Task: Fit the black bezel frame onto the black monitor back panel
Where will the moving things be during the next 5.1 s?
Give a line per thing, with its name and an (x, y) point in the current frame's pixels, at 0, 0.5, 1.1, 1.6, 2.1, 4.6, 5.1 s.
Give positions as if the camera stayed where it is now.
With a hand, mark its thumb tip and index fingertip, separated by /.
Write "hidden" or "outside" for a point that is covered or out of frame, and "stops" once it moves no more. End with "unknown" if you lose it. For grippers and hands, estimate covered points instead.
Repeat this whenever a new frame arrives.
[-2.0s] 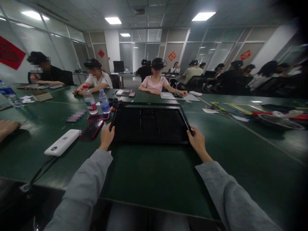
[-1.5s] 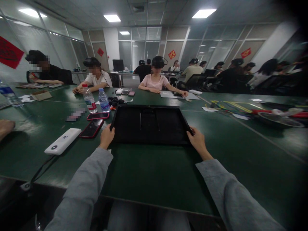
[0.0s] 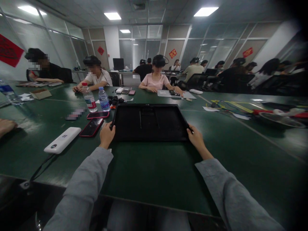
black monitor back panel: (151, 123) (151, 123) (151, 123) (151, 123) (151, 123) hidden (241, 131)
left hand: (145, 125)/(143, 121) (146, 124)/(145, 119) (147, 124)/(148, 119) (146, 124)/(148, 119) (151, 127)/(153, 122) (143, 122)/(143, 121) (143, 122)/(144, 121)
right hand: (221, 129)/(220, 123) (221, 130)/(221, 123) (220, 130)/(221, 124) (218, 130)/(220, 123) (215, 130)/(218, 120) unknown

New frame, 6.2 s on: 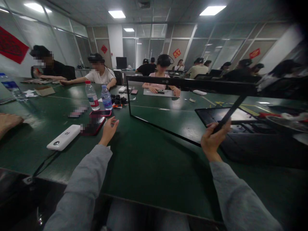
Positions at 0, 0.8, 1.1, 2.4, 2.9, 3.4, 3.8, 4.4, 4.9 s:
black bezel frame: (180, 106) (150, 122) (151, 125) (156, 118) (154, 105) (160, 92) (161, 102) (155, 120) (153, 124)
black monitor back panel: (245, 133) (245, 133) (245, 133) hidden (225, 128) (170, 123) (154, 125) stops
left hand: (149, 120)/(146, 116) (145, 123)/(144, 124) (147, 126)/(146, 128) (160, 130)/(156, 129) (158, 125)/(154, 124) (156, 122)/(152, 122) (158, 124)/(152, 123) (159, 136)/(154, 133) (149, 123)/(146, 119)
right hand: (246, 126)/(262, 117) (220, 135)/(219, 127) (222, 135)/(220, 127) unknown

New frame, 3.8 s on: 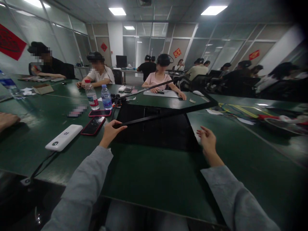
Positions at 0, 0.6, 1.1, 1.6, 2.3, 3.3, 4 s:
black bezel frame: (161, 103) (155, 121) (153, 125) (154, 123) (155, 124) (152, 126) (153, 129)
left hand: (158, 125)/(153, 124) (159, 137)/(154, 134) (149, 124)/(146, 120) (149, 124)/(147, 122) (149, 123)/(146, 122) (153, 124)/(150, 115) (146, 122)/(145, 121)
right hand: (234, 127)/(233, 126) (227, 131)/(229, 123) (226, 135)/(226, 127) (227, 133)/(227, 127) (226, 132)/(227, 127) (223, 131)/(229, 124) (223, 136)/(223, 132)

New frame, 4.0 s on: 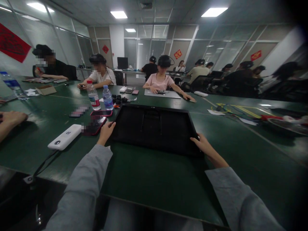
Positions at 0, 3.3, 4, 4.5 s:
black bezel frame: (154, 128) (172, 111) (154, 123) (154, 126)
black monitor back panel: (154, 129) (252, 136) stops
left hand: (147, 121)/(146, 121) (157, 123)/(152, 116) (150, 124)/(150, 124) (150, 127)/(150, 126)

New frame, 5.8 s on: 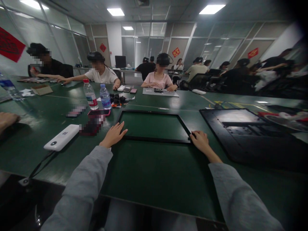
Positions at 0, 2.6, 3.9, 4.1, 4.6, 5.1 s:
black bezel frame: (152, 126) (158, 79) (163, 118) (163, 119) (152, 122) (152, 121)
black monitor back panel: (248, 133) (166, 123) (153, 123) stops
left hand: (158, 130)/(157, 122) (154, 119)/(150, 120) (168, 131)/(166, 128) (168, 132)/(165, 129) (158, 123)/(156, 127) (146, 124)/(146, 123)
right hand: (225, 134)/(224, 132) (230, 135)/(237, 126) (235, 132)/(236, 125) (235, 132)/(236, 126) (224, 132)/(224, 125) (224, 131)/(224, 125)

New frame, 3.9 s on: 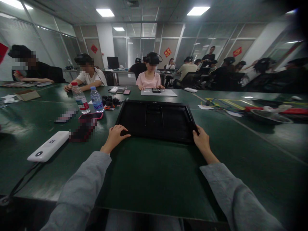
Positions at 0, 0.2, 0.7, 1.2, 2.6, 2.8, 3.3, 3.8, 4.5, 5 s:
black bezel frame: (155, 121) (155, 121) (145, 126) stops
left hand: (161, 134)/(159, 130) (161, 135)/(158, 132) (151, 127)/(149, 130) (138, 127)/(138, 127) stops
right hand: (228, 130)/(228, 123) (227, 130)/(228, 124) (217, 131)/(217, 124) (217, 130)/(217, 124) (218, 130)/(217, 124) (219, 129)/(218, 124) (219, 129)/(219, 123) (218, 129)/(218, 124) stops

